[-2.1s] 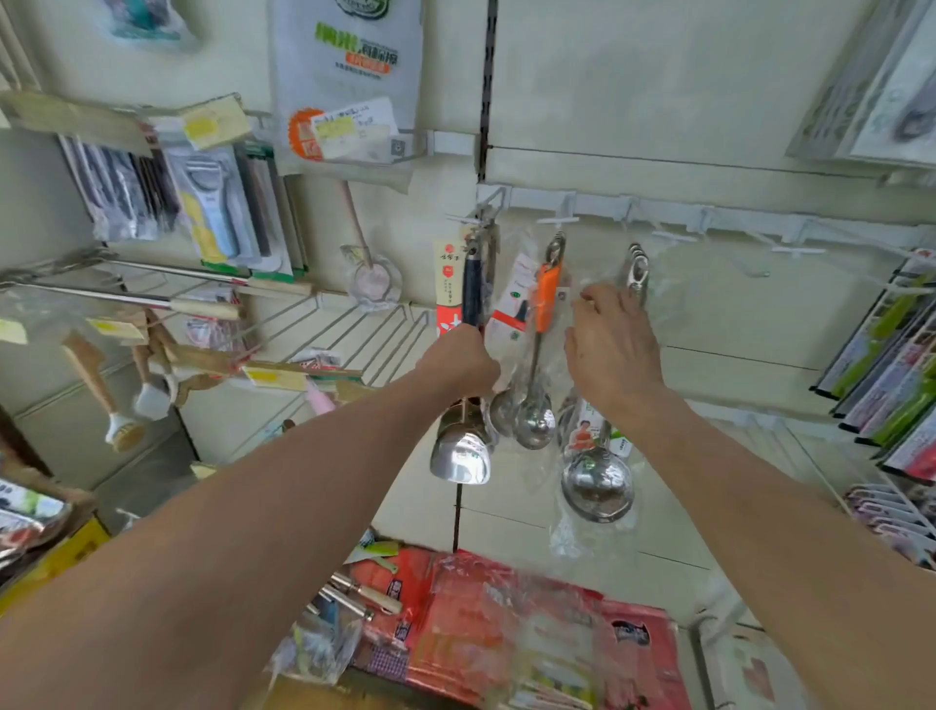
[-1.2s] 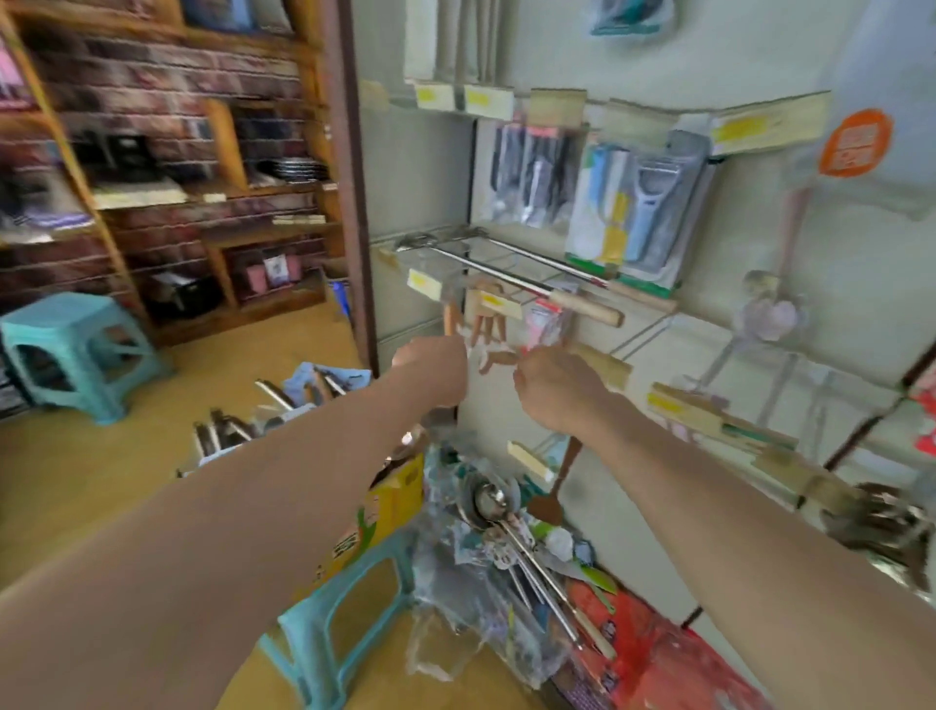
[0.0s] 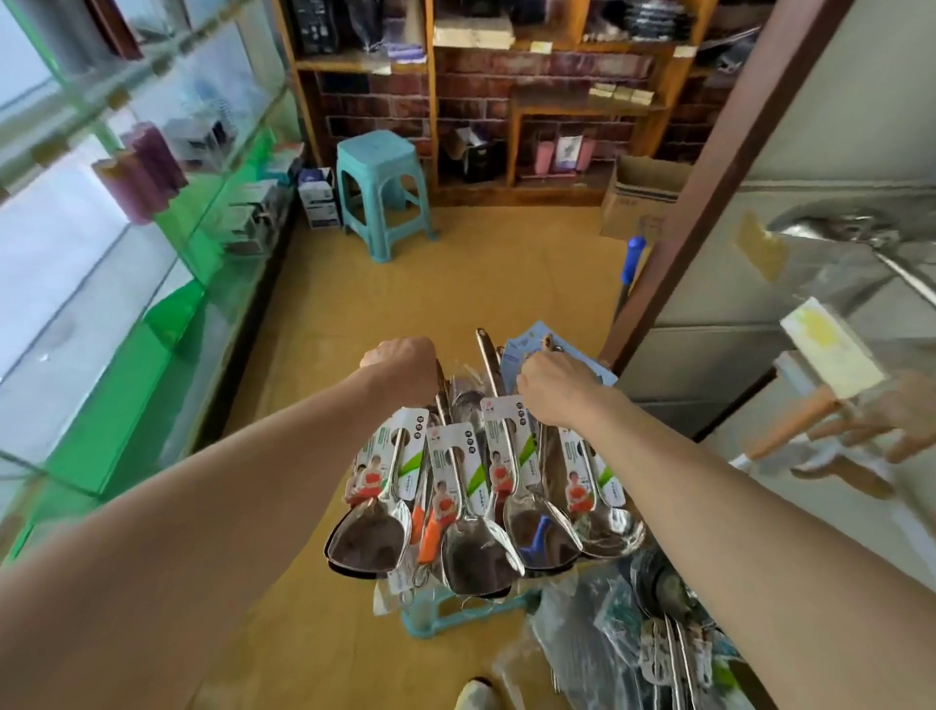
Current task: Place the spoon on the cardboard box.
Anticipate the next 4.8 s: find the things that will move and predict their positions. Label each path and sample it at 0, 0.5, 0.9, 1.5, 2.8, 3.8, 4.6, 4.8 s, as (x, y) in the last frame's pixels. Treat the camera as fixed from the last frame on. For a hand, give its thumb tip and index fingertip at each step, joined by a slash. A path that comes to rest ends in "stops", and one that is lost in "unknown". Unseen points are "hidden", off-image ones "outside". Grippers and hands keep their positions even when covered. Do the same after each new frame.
steel ladle with label card: (591, 474) (591, 474) (591, 474) (591, 474) (608, 444) (820, 650) hidden hidden
left hand: (415, 377)/(419, 372) (409, 391)/(416, 389) (443, 401)/(441, 400) (463, 393)/(464, 399) (503, 380)/(495, 390) (850, 585)/(807, 569) unknown
right hand: (536, 375)/(540, 398) (518, 374)/(517, 386) (490, 376)/(494, 377) (545, 366)/(545, 365) (599, 343)/(611, 342) outside unknown

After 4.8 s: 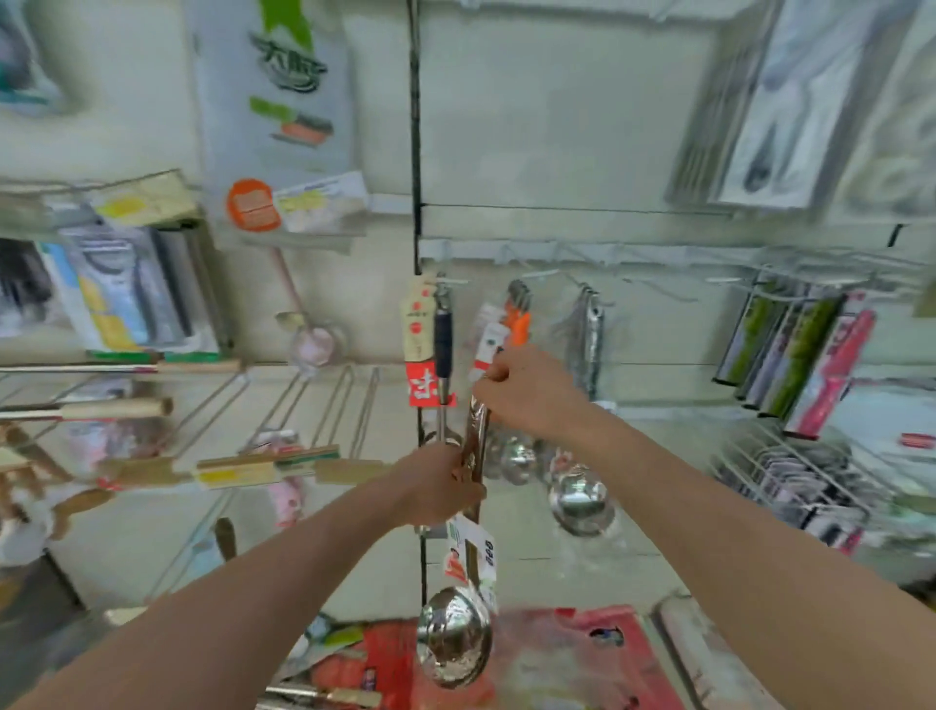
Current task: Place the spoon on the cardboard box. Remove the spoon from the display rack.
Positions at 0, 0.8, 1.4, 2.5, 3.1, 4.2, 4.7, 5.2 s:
steel ladle with label card: (467, 545) (608, 458) (595, 436) (580, 420) (578, 411) stops
left hand: (480, 485)/(470, 494) (617, 383)/(598, 401) (601, 377)/(579, 389) (513, 404)/(509, 414) (236, 448)/(225, 456) outside outside outside
right hand: (483, 385)/(503, 405) (609, 303)/(603, 300) (595, 309)/(592, 314) (589, 378)/(590, 378) (282, 419)/(297, 415) outside outside outside

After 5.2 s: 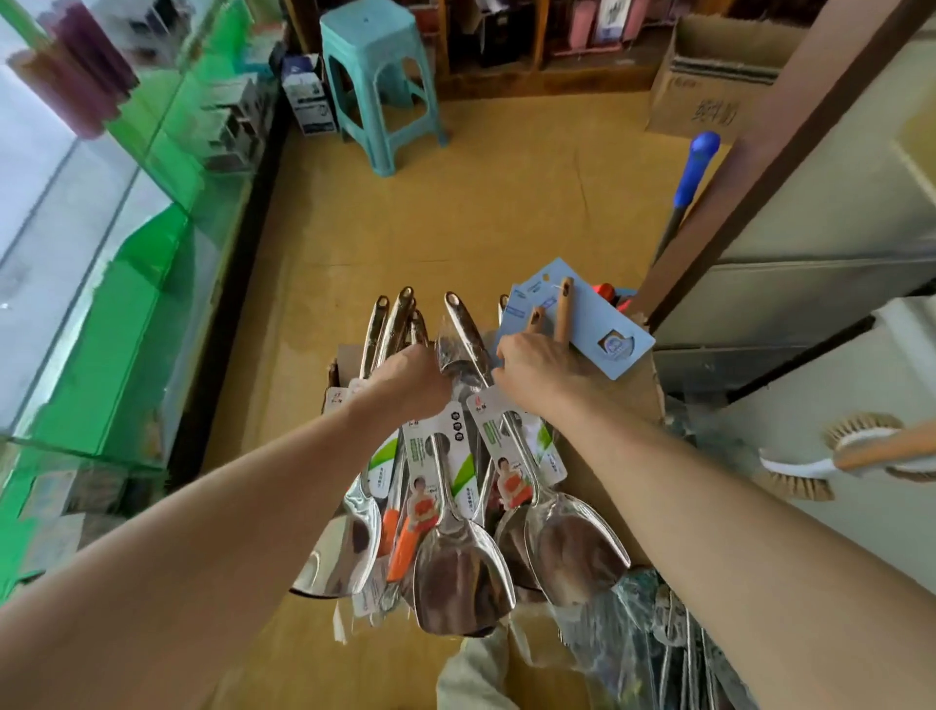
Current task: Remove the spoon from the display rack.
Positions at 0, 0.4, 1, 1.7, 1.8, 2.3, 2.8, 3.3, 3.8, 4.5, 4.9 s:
all-steel spatula with label card: (518, 442) (517, 446) (546, 442) (576, 437) (588, 449) (670, 605) hidden hidden hidden hidden hidden
all-steel spatula with label card: (440, 471) (440, 471) (442, 472) (460, 442) (462, 442) (502, 674) outside hidden hidden hidden hidden
left hand: (436, 370)/(426, 380) (414, 384)/(412, 399) (427, 351)/(416, 364) (469, 317)/(459, 329) (478, 297)/(464, 317) (671, 466)/(617, 518) unknown
right hand: (509, 363)/(509, 366) (473, 353)/(481, 334) (507, 324)/(519, 330) (531, 296)/(546, 308) (546, 289)/(562, 304) (674, 451)/(719, 468) unknown

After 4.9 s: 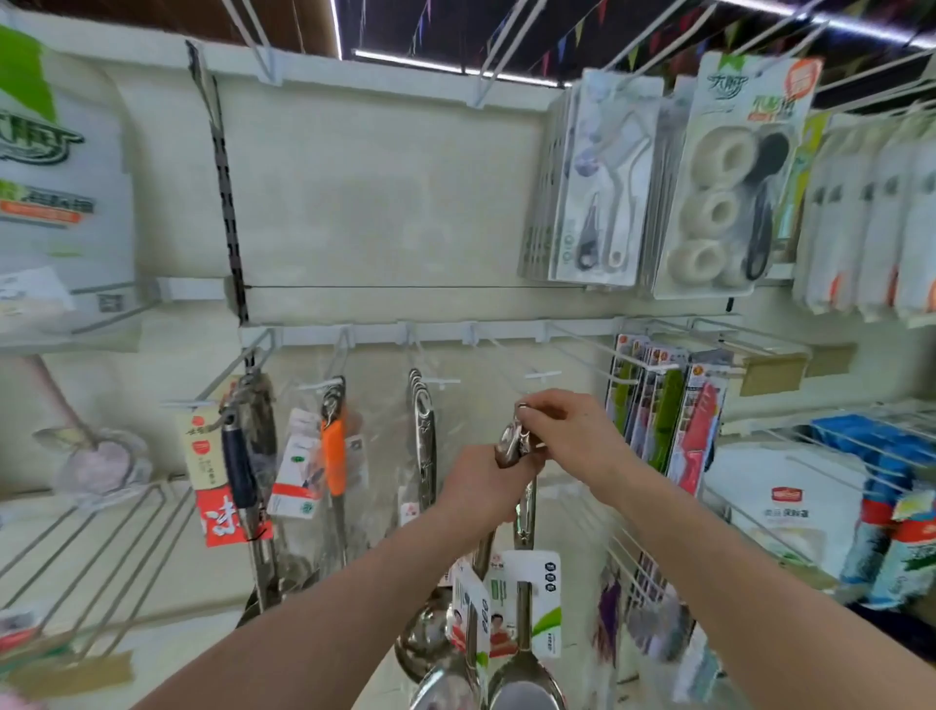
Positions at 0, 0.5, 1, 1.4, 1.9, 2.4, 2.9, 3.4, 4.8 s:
all-steel spatula with label card: (524, 586) (539, 550) (544, 538) (528, 524) (511, 500) (521, 508) stops
all-steel spatula with label card: (474, 608) (504, 563) (536, 558) (523, 541) (521, 537) (535, 560) (560, 551) (563, 543) (525, 523)
left hand: (539, 451)/(528, 480) (545, 426)/(532, 451) (548, 422)/(545, 443) (539, 426)/(528, 445) (517, 426)/(523, 445) (524, 434)/(525, 453) (554, 444)/(557, 456) (539, 422)/(545, 447) (500, 446)/(502, 453)
right hand: (522, 414)/(512, 417) (524, 388)/(521, 386) (524, 384)/(508, 392) (521, 395)/(501, 392) (509, 397)/(492, 392) (514, 406)/(519, 431) (528, 404)/(526, 406) (523, 390)/(522, 394) (500, 395)/(488, 398)

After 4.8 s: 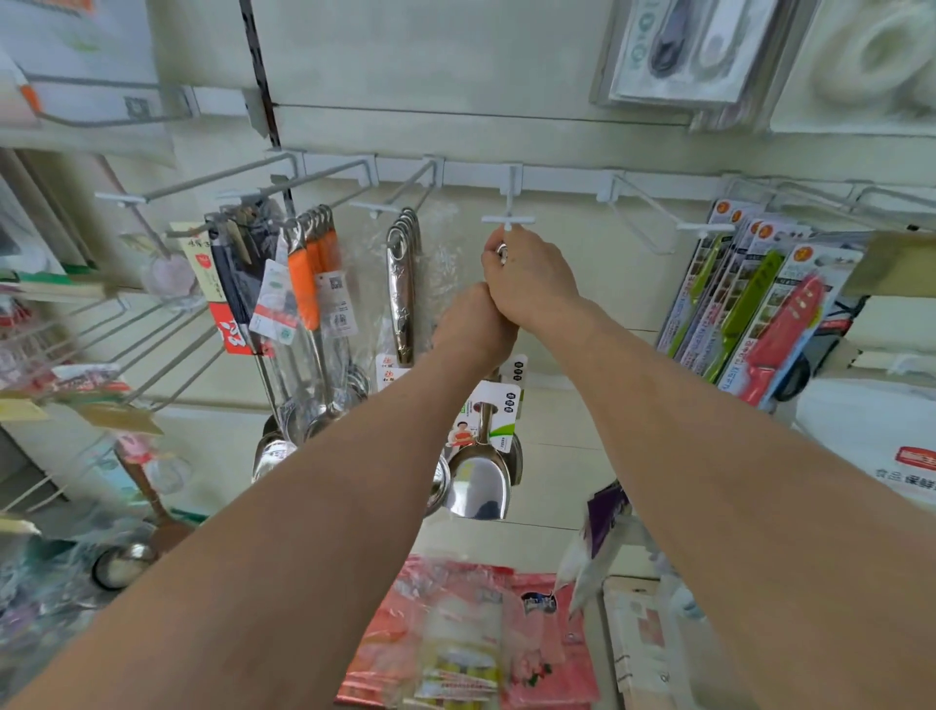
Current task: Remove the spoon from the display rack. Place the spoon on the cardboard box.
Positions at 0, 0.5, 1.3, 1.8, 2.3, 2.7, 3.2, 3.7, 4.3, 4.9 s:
all-steel spatula with label card: (488, 392) (495, 394) (488, 402) (409, 437) (409, 437) hidden hidden hidden hidden hidden
left hand: (494, 310)/(498, 319) (493, 312)/(493, 310) (440, 338)/(421, 334) (119, 487)/(87, 458) outside outside outside outside outside outside
right hand: (496, 245)/(488, 250) (496, 247)/(488, 252) (500, 289)/(529, 252) (221, 445)/(247, 445) outside outside outside outside outside outside

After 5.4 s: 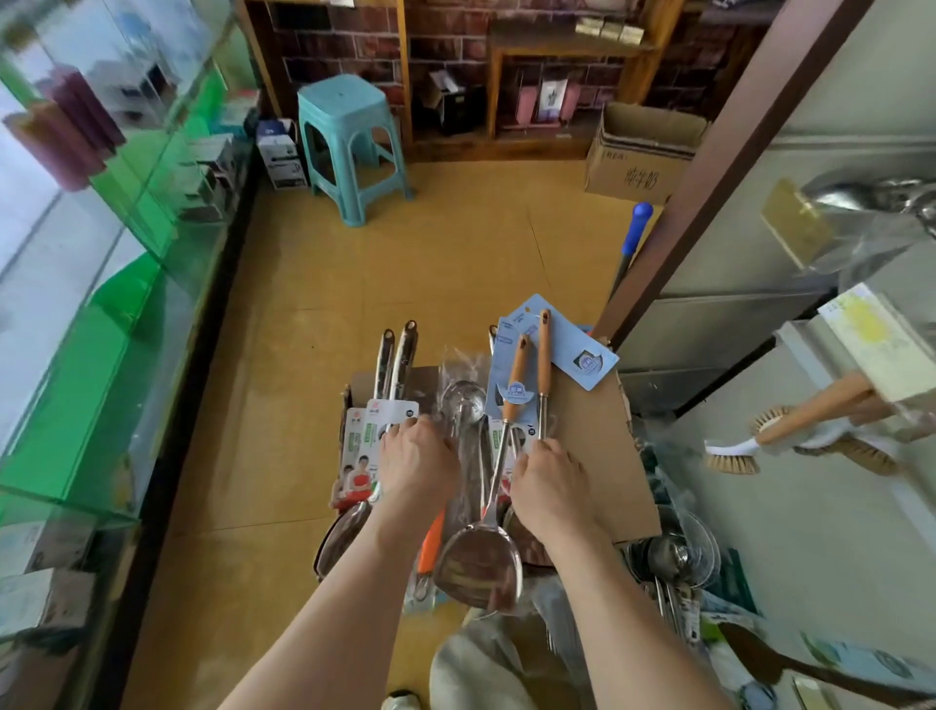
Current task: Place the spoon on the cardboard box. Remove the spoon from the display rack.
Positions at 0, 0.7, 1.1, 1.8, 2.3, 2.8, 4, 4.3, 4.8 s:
wooden-handled spatula with blue card: (543, 417) (543, 417) (541, 424) (556, 422) (563, 415) (570, 404) outside outside hidden
wooden-handled spatula with blue card: (502, 451) (502, 451) (502, 446) (501, 448) (496, 452) (503, 446) outside outside hidden
left hand: (441, 433)/(429, 431) (512, 368)/(499, 363) (514, 356)/(502, 353) (532, 333)/(513, 328) (533, 331)/(519, 315) (526, 302)/(528, 302) outside unknown
right hand: (523, 447)/(524, 454) (555, 361)/(557, 361) (541, 312)/(550, 297) (554, 314)/(570, 312) (574, 305)/(584, 303) (583, 283)/(601, 281) outside unknown

